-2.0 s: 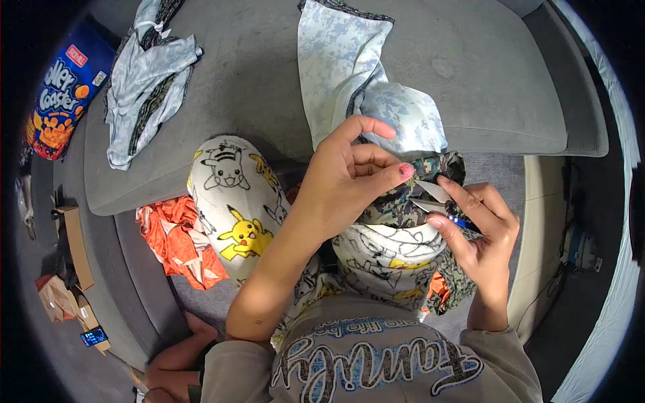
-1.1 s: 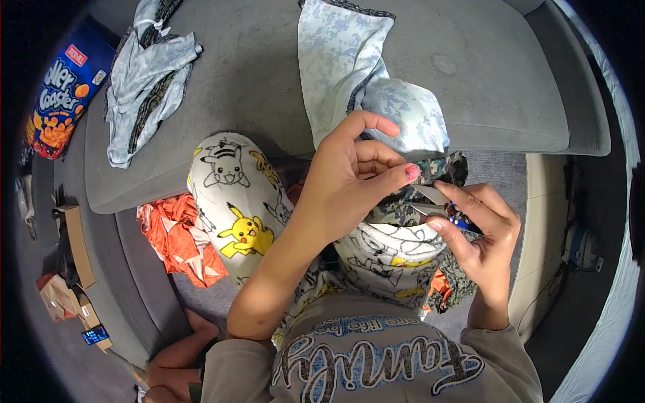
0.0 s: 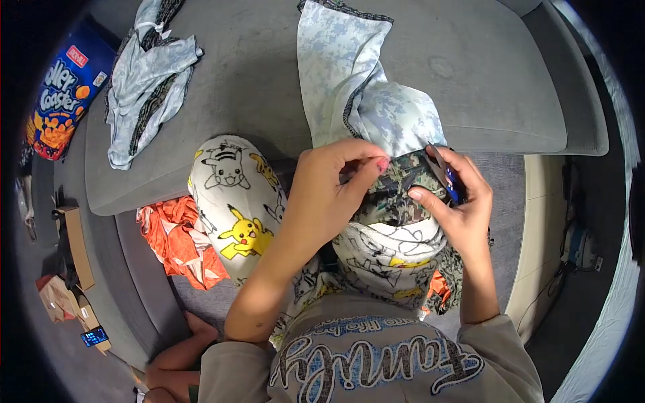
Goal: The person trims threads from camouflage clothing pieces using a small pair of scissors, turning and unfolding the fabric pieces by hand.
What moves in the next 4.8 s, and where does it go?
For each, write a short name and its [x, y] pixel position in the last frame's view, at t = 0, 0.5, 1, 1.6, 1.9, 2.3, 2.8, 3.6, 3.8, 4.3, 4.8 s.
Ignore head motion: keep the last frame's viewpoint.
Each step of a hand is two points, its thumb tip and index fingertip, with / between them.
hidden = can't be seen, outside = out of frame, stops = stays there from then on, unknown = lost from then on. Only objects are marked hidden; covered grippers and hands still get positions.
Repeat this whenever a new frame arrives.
small blue thread scissors: [446, 178] [446, 180] [450, 69] [460, 73] [460, 73] [460, 73] [460, 73] [460, 73] [460, 73] [460, 73] [454, 67]
camouflage fabric piece with pale reverse: [371, 113] [373, 115] [364, 103] [419, 137] [421, 120] [274, 205] [291, 188] [488, 274] [476, 302] [464, 254] [464, 254]
left hand: [380, 165]/[382, 164] [305, 199]/[305, 197] [366, 186]/[358, 154] [454, 310]/[458, 296] [415, 343]/[415, 330] [150, 222]/[149, 225] [90, 236]/[96, 220] [492, 278]/[480, 281] [495, 279]/[490, 280] [452, 253]/[461, 224] [282, 367]/[289, 352]
right hand: [412, 191]/[432, 152] [410, 189]/[432, 153] [450, 72]/[459, 65] [469, 122]/[451, 92] outside [305, 202]/[282, 170] [532, 127]/[519, 117] [540, 308]/[539, 304] [523, 324]/[523, 320] [508, 195]/[517, 183] [456, 69]/[459, 58]

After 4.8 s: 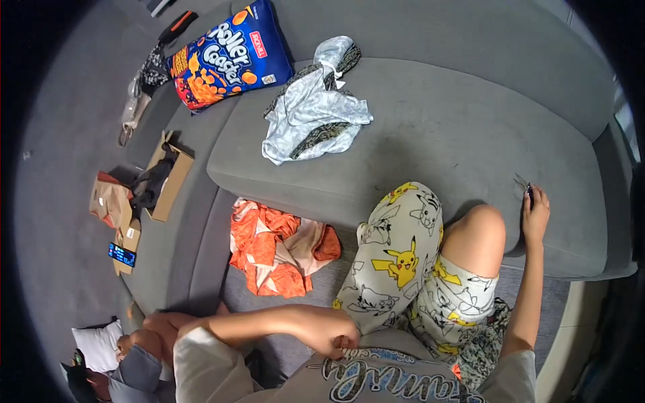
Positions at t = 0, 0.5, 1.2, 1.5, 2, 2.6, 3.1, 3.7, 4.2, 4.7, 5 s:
small blue thread scissors: [528, 192] [526, 193] [528, 195] [529, 195] [529, 202] [517, 277] [521, 275] [572, 244] [534, 223] [530, 242] [526, 286]
camouflage fabric piece with pale reverse: [314, 126] [314, 126] [314, 123] [280, 84] [450, 41] [484, 200] [489, 206] [508, 171] [485, 168] [482, 170] [485, 197]
left hand: [339, 358]/[349, 351] [348, 348]/[352, 338] [311, 128]/[310, 127] [230, 20]/[238, 24] [497, 77]/[495, 84] [500, 272]/[503, 258] [502, 266]/[503, 263] [465, 179]/[465, 172] [478, 188]/[485, 180] [469, 196]/[474, 191] [446, 240]/[455, 237]
right hand: [529, 194]/[533, 185] [528, 197]/[532, 186] [527, 202]/[534, 192] [528, 203]/[535, 193] [529, 201]/[530, 200] [504, 268]/[503, 268] [502, 267]/[504, 266] [563, 223]/[567, 220] [524, 216]/[528, 214] [522, 233]/[523, 233] [512, 270]/[517, 273]

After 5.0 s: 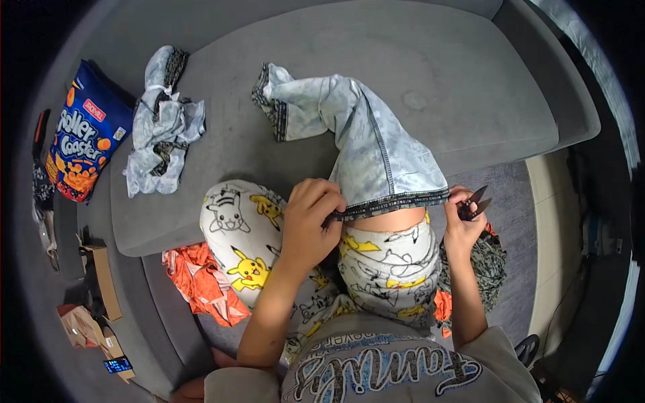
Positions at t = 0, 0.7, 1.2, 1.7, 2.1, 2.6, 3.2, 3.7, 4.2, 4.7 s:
small blue thread scissors: [472, 207] [440, 210] [421, 207] [406, 209] [453, 211] [442, 179] [405, 216] [394, 214] [448, 181] [461, 169]
camouflage fabric piece with pale reverse: [361, 133] [357, 130] [357, 133] [354, 136] [353, 133] [350, 128] [349, 136] [347, 137] [349, 134] [328, 119]
left hand: [331, 213]/[337, 207] [389, 196]/[388, 185] [386, 224]/[390, 215] [390, 235]/[393, 227] [354, 235]/[359, 219] [364, 183]/[361, 173] [372, 214]/[369, 213] [374, 224]/[370, 221] [323, 245]/[327, 237] [313, 179]/[306, 168]
right hand: [444, 198]/[451, 199] [429, 222]/[435, 185] [428, 223]/[420, 187] [414, 219]/[407, 192] [426, 218]/[430, 182] [421, 179]/[426, 179] [403, 227]/[407, 192] [405, 225]/[394, 196] [430, 187]/[433, 155] [423, 161]/[433, 154]

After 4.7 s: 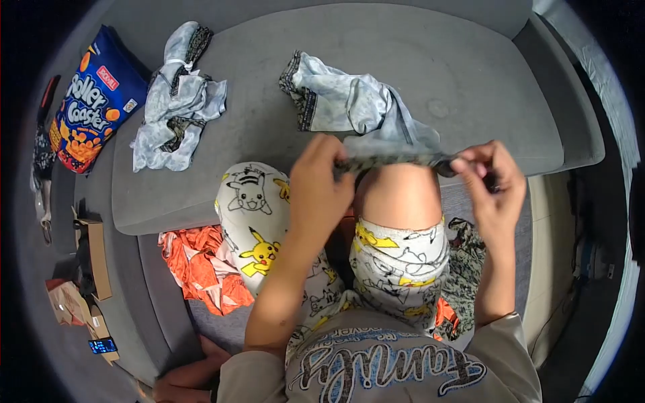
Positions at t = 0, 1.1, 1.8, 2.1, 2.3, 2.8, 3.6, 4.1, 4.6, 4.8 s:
small blue thread scissors: [488, 176] [494, 91] [410, 104] [433, 128] [425, 148] [524, 121] [430, 162] [461, 160] [470, 212] [469, 216]
camouflage fabric piece with pale reverse: [365, 113] [358, 91] [351, 94] [352, 91] [357, 81] [390, 82] [384, 100] [405, 88] [401, 120] [401, 121]
left hand: [343, 170]/[339, 158] [327, 111]/[323, 92] [293, 129]/[306, 97] [312, 140]/[326, 128] [344, 115]/[342, 111] [283, 124]/[275, 116] [382, 157]/[383, 152] [384, 160]/[391, 148] [396, 212]/[393, 195] [404, 203]/[407, 187]
right hand: [455, 165]/[464, 160] [469, 79]/[465, 70] [400, 104]/[398, 90] [398, 134]/[399, 122] [374, 153]/[396, 130] [501, 113]/[499, 103] [404, 161]/[411, 141] [455, 153]/[452, 142] [450, 211]/[458, 195] [469, 214]/[460, 195]

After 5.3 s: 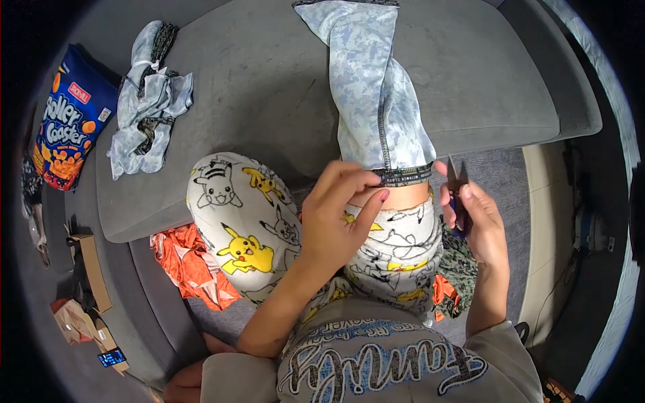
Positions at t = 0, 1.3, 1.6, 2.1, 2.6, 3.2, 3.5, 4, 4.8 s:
small blue thread scissors: [458, 195] [404, 179] [434, 177] [427, 180] [418, 176] [416, 171] [412, 170] [418, 164] [417, 167]
left hand: [379, 189]/[376, 178] [384, 205]/[381, 208] [355, 204]/[359, 191] [364, 182]/[339, 152] [379, 179]/[372, 169] [355, 177]/[354, 165] [361, 202]/[349, 194] [372, 174]/[354, 166] [377, 175]/[355, 172]
right hand: [462, 185]/[439, 163] [415, 194]/[408, 164] [427, 191]/[427, 152] [417, 192]/[418, 158] [416, 191]/[413, 159] [414, 184]/[417, 159] [411, 181]/[409, 155] [412, 179]/[410, 154] [411, 179]/[409, 159]

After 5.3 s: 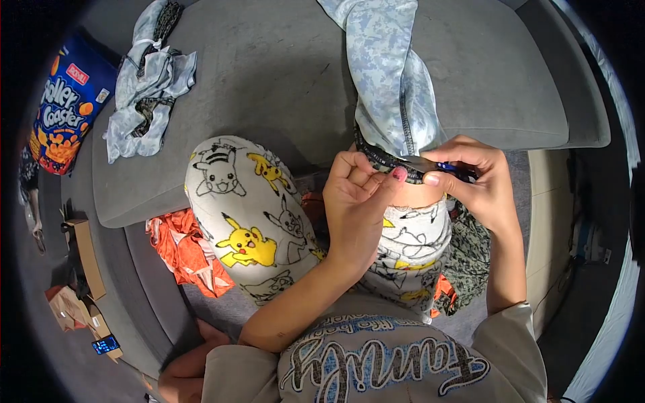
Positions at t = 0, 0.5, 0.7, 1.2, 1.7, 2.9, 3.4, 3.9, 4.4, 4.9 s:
small blue thread scissors: [437, 166] [439, 167] [440, 165] [450, 165] [484, 179] [499, 188] [467, 181] [448, 219] [460, 192] [452, 191]
camouflage fabric piece with pale reverse: [388, 81] [388, 81] [389, 81] [390, 85] [390, 85] [392, 95] [389, 98] stops
left hand: [397, 174]/[374, 170] [398, 175]/[374, 169] [399, 178]/[376, 162] [421, 285]/[432, 267] [407, 296]/[434, 273] [384, 171]/[387, 166] [395, 171]/[396, 153] [412, 172]/[404, 149] [414, 177]/[404, 148] [414, 180]/[403, 150]
right hand: [427, 180]/[427, 159] [431, 180]/[430, 160] [431, 177]/[428, 152] [450, 165]/[444, 147] [499, 166]/[478, 147] [473, 176]/[469, 177] [467, 188]/[465, 156] [436, 231]/[452, 190] [454, 207]/[462, 173] [453, 207]/[454, 173]

